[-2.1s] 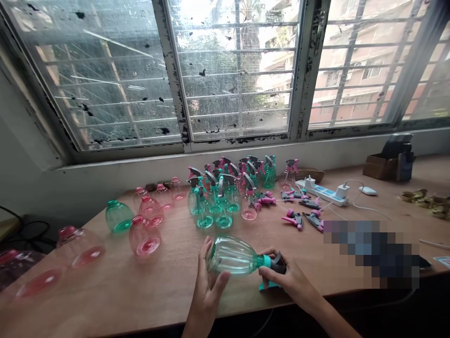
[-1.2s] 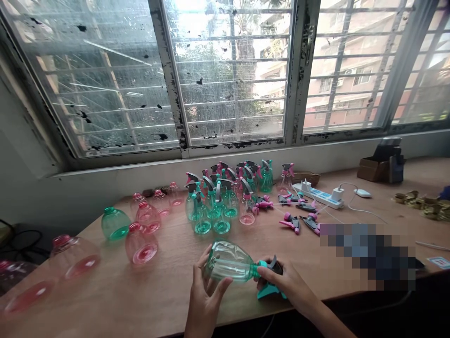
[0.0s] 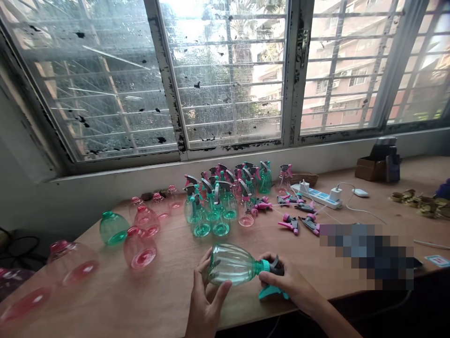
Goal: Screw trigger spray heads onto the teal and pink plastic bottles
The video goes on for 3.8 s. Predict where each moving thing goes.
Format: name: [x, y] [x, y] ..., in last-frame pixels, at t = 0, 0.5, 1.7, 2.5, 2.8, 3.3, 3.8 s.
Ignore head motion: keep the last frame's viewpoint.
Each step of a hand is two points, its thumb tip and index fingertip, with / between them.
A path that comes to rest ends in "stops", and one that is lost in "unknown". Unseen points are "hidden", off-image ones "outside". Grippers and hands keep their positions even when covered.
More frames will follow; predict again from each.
left hand: [224, 275]/[213, 254] [234, 288]/[213, 250] [230, 278]/[214, 249] [222, 276]/[216, 256] [222, 275]/[217, 252] [225, 279]/[217, 256] [221, 276]/[216, 256]

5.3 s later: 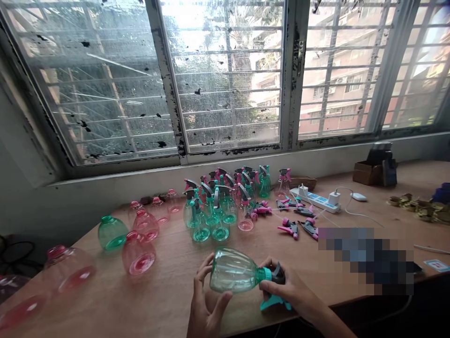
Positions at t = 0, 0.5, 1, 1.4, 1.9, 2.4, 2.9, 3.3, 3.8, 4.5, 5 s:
left hand: [226, 286]/[214, 266] [222, 284]/[216, 260] [223, 283]/[215, 257] [228, 286]/[215, 260] [225, 284]/[216, 260] [222, 281]/[214, 257] [224, 282]/[215, 263] [225, 283]/[218, 260] [225, 283]/[218, 261] [224, 282]/[217, 261] [224, 284]/[217, 267]

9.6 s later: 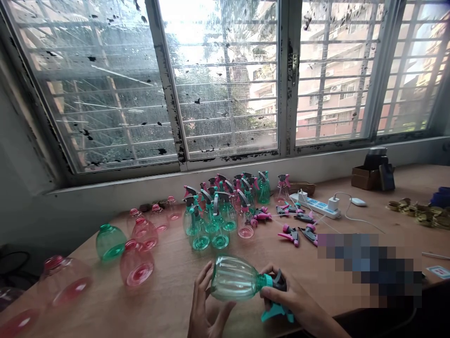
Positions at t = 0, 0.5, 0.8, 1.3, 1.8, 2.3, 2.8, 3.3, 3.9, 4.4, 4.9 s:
left hand: [226, 296]/[216, 269] [227, 297]/[215, 270] [226, 295]/[216, 269] [227, 297]/[216, 269] [224, 295]/[217, 270] [226, 296]/[216, 271] [229, 300]/[216, 274] [224, 297]/[216, 276] [229, 302]/[206, 268] [231, 301]/[214, 266] [229, 301]/[214, 266]

